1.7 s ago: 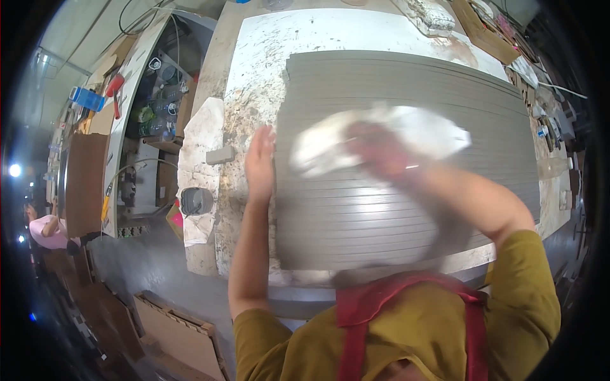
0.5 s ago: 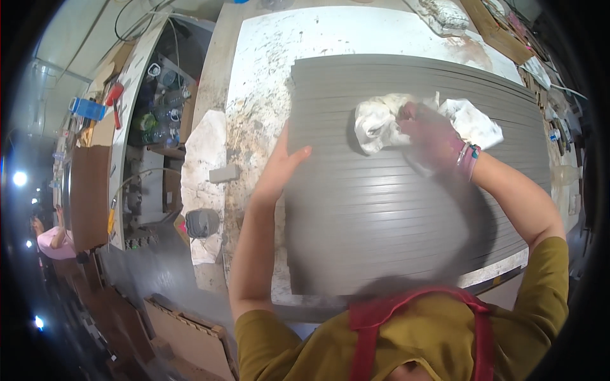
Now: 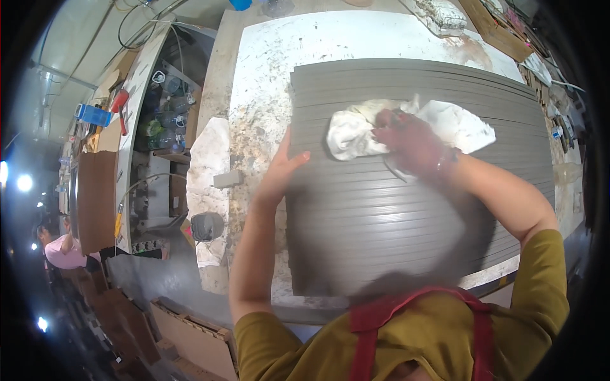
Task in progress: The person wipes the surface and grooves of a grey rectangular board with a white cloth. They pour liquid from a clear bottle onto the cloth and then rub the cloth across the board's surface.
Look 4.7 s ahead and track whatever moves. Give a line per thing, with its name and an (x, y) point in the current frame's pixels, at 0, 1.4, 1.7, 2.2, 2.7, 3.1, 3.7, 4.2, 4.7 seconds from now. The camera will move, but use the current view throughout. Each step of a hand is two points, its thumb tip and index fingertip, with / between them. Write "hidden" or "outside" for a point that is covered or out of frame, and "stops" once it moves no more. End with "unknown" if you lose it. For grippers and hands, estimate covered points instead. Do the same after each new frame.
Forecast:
white cloth: (410, 130) (380, 75) (418, 77) (439, 85) (429, 106) (525, 132) (512, 109) (515, 113) (537, 122)
left hand: (309, 154)/(292, 128) (291, 72)/(301, 65) (278, 71)/(298, 66) (271, 72)/(281, 68) (337, 37)/(329, 26) (417, 67)/(401, 54) (411, 67)/(395, 58) (406, 68)/(391, 61) (468, 83)/(457, 64)
right hand: (382, 151)/(367, 139) (340, 78)/(335, 74) (381, 78)/(370, 68) (407, 79)/(402, 73) (392, 111)/(387, 103) (501, 104)/(500, 103) (501, 99)/(498, 91) (505, 99)/(502, 94) (530, 105)/(528, 100)

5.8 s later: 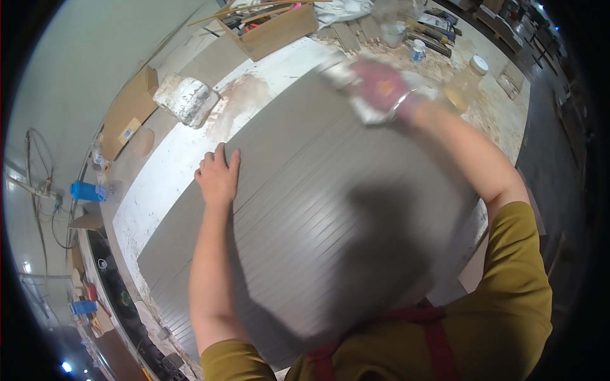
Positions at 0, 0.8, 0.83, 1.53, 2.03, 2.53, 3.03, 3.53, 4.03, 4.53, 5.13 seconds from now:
white cloth: (372, 90) (350, 130) (337, 155) (352, 137) (331, 188) (344, 191) (354, 220) (388, 245) (427, 179) (456, 148) (420, 179)
right hand: (346, 91)/(344, 80) (363, 90)/(356, 82) (360, 96)/(353, 87) (335, 160)/(319, 150) (286, 223)/(288, 211) (315, 206)/(309, 196) (339, 250)/(327, 245) (361, 280)/(343, 268) (412, 195)/(403, 177) (456, 142)/(454, 133) (423, 180)/(410, 166)

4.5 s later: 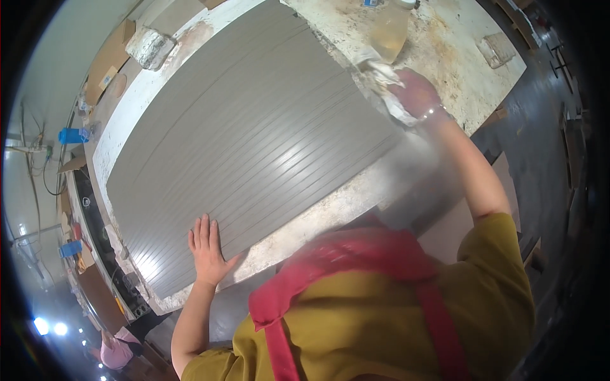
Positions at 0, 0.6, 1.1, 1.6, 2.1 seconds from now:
white cloth: (393, 93) (321, 111) (391, 83) (382, 74) (411, 80)
left hand: (241, 253)/(212, 221) (260, 213)/(236, 178) (261, 207)/(239, 174) (257, 204)/(234, 179) (153, 270)/(144, 270)
right hand: (390, 86)/(392, 77) (326, 112)/(312, 97) (390, 80)/(389, 67) (394, 85)/(392, 58) (395, 103)/(396, 84)

